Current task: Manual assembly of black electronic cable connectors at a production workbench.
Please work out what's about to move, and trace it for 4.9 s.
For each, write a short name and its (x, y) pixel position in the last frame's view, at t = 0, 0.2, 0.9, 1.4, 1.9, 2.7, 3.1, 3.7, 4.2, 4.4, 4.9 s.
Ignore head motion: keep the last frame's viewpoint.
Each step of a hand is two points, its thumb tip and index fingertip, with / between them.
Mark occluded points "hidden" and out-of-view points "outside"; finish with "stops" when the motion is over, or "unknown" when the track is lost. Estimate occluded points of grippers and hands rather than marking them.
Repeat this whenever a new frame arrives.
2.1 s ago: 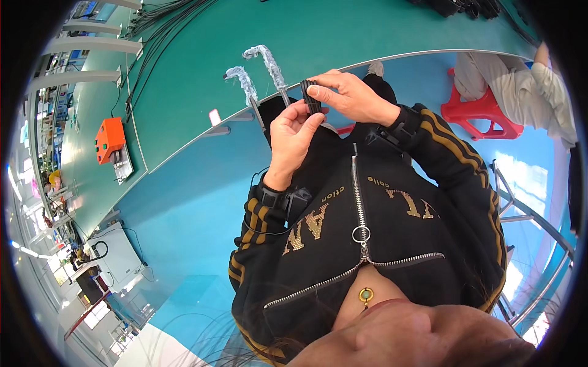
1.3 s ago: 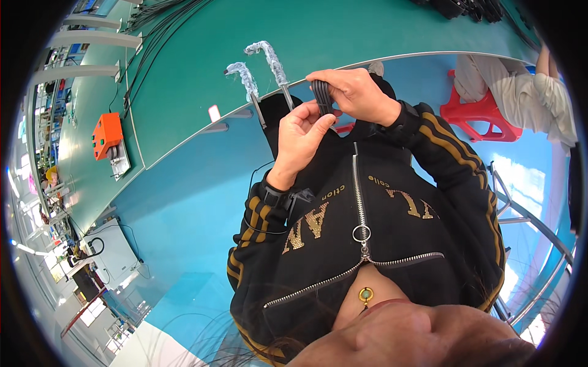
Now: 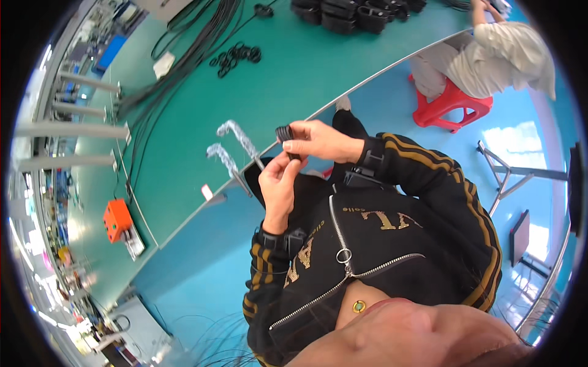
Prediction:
black cable: (288, 140) (297, 126) outside hidden hidden hidden hidden hidden hidden hidden hidden
black cable: hidden hidden hidden hidden (212, 49) (88, 62) (286, 48) (302, 150) (298, 176) (284, 185) (280, 175)
left hand: (298, 159)/(299, 155) (304, 151)/(303, 143) (293, 150)/(298, 144) (293, 161)/(299, 154) (251, 181)/(255, 173) (124, 98)/(119, 95) (172, 158)/(177, 160) (300, 171)/(325, 190) (247, 155)/(268, 138) (272, 161)/(277, 140) (293, 182)/(314, 163)
right hand: (287, 145)/(283, 141) (296, 140)/(290, 133) outside (250, 24)/(253, 22) (219, 41)/(217, 42) unknown

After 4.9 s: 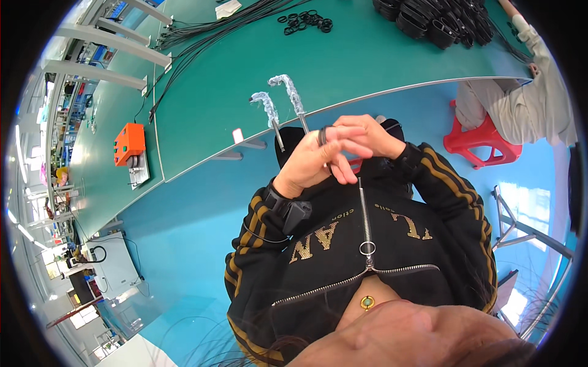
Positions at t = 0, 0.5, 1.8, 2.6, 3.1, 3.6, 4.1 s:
black cable: (322, 138) (323, 142) (302, 125) (301, 122) (334, 139) stops
left hand: (338, 145)/(360, 136) (336, 142)/(348, 128) (313, 122)/(323, 105) (312, 116)/(325, 99) (347, 146)/(359, 150) (348, 140)/(361, 141) (348, 142)/(358, 140)
right hand: (335, 135)/(331, 135) (350, 138)/(349, 134) (359, 166)/(351, 157) (362, 169)/(358, 163) (343, 133)/(324, 127) (352, 118)/(333, 104) (349, 124)/(340, 114)

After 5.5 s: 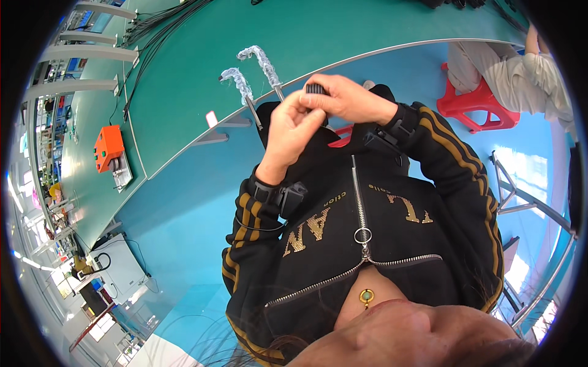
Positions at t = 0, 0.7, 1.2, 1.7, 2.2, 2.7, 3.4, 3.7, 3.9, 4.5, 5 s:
black cable: (317, 92) (319, 94) (324, 100) (324, 104) (321, 98) (302, 92) (263, 103) (241, 97) (237, 97) (210, 78) (230, 81)
small black tie ring: hidden hidden hidden hidden hidden hidden hidden hidden hidden (226, 29) (253, 74)
left hand: (323, 115)/(321, 97) (334, 125)/(336, 115) (341, 128)/(343, 122) (344, 131)/(344, 127) (338, 125)/(339, 116) (319, 115)/(322, 106) (280, 112)/(284, 107) (258, 103)/(263, 98) (256, 101)/(259, 97) (230, 72)/(231, 68) (251, 79)/(252, 75)
right hand: (303, 100)/(307, 101) (306, 103)/(309, 91) (310, 110)/(300, 101) (309, 116)/(302, 113) (302, 103)/(297, 102) (287, 96)/(283, 94) (271, 22)/(258, 5) outside outside (229, 21)/(230, 18) (264, 73)/(265, 74)

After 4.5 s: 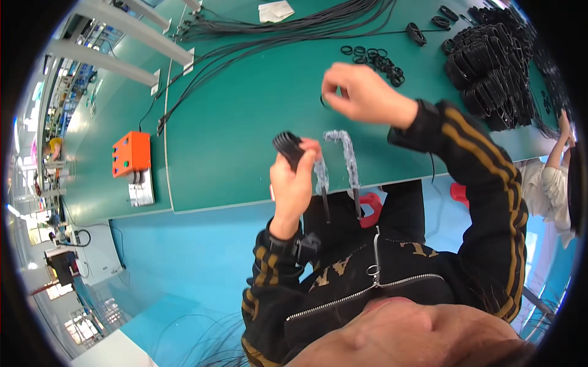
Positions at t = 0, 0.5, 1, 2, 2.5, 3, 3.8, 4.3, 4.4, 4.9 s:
black cable: (290, 149) (318, 169) (363, 200) (368, 214) (363, 204) (364, 207) (366, 202) (370, 202) (369, 202) (374, 194)
small black tie ring: (324, 100) (347, 178) hidden hidden hidden hidden hidden hidden hidden hidden
left hand: (315, 153)/(316, 147) (339, 177)/(340, 171) (369, 210)/(369, 203) (378, 231)/(378, 227) (378, 220)/(379, 213) (376, 222)/(376, 211) (357, 207)/(360, 199) (361, 202)/(367, 204) (361, 202)/(368, 203) (375, 214)/(372, 196)
right hand: (331, 92)/(333, 89) (363, 187)/(362, 188) (394, 203)/(370, 184) (380, 201)/(369, 193) (373, 194)/(367, 184) (378, 199)/(367, 190) (378, 191)/(365, 190) (380, 190)/(369, 186) (380, 190)/(368, 186) (386, 195)/(375, 181)

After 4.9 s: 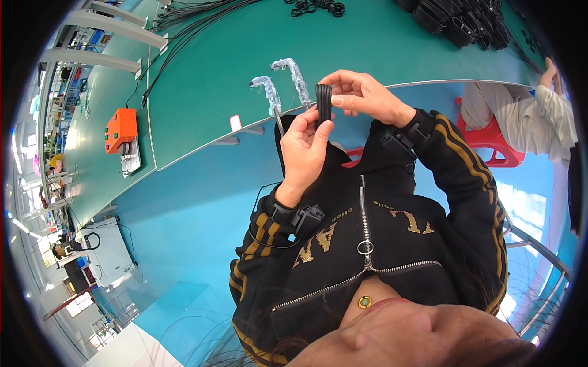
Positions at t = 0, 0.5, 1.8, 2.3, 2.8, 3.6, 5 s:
black cable: (323, 103) (332, 104) outside outside hidden hidden hidden
black cable: hidden hidden hidden hidden outside (130, 4) (353, 109)
left hand: (329, 124)/(324, 108) (336, 126)/(330, 111) (312, 118)/(315, 109) (305, 113)/(309, 109) (297, 123)/(301, 118) (166, 16)/(134, 19) (352, 158)/(363, 178)
right hand: (334, 100)/(323, 92) (330, 116)/(325, 110) outside outside outside outside (377, 85)/(373, 81)

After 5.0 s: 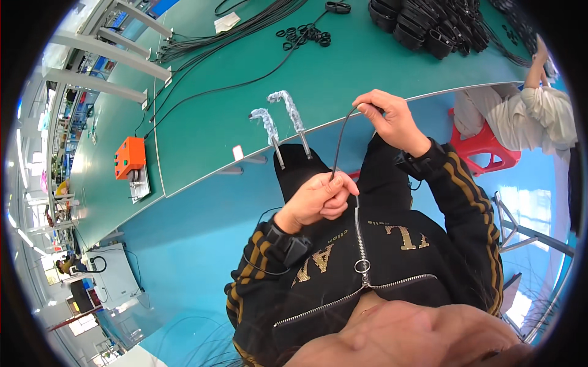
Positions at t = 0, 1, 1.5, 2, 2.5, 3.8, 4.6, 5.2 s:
black cable: (342, 134) (319, 168) (315, 160) (322, 157) (327, 155) (298, 144) (328, 154) (333, 152)
left hand: (344, 179)/(355, 196) (307, 137)/(316, 119) (299, 139)/(332, 125) (329, 164)/(357, 161) (338, 158)/(345, 144) (293, 133)/(307, 114) (334, 157)/(347, 151) (342, 153)/(353, 144)
right hand: (362, 109)/(358, 105) (360, 188)/(359, 181) (345, 178)/(339, 175) (342, 157)/(336, 152) (351, 157)/(346, 151) (359, 186)/(350, 178) (341, 130)/(324, 144) (340, 123)/(315, 147)

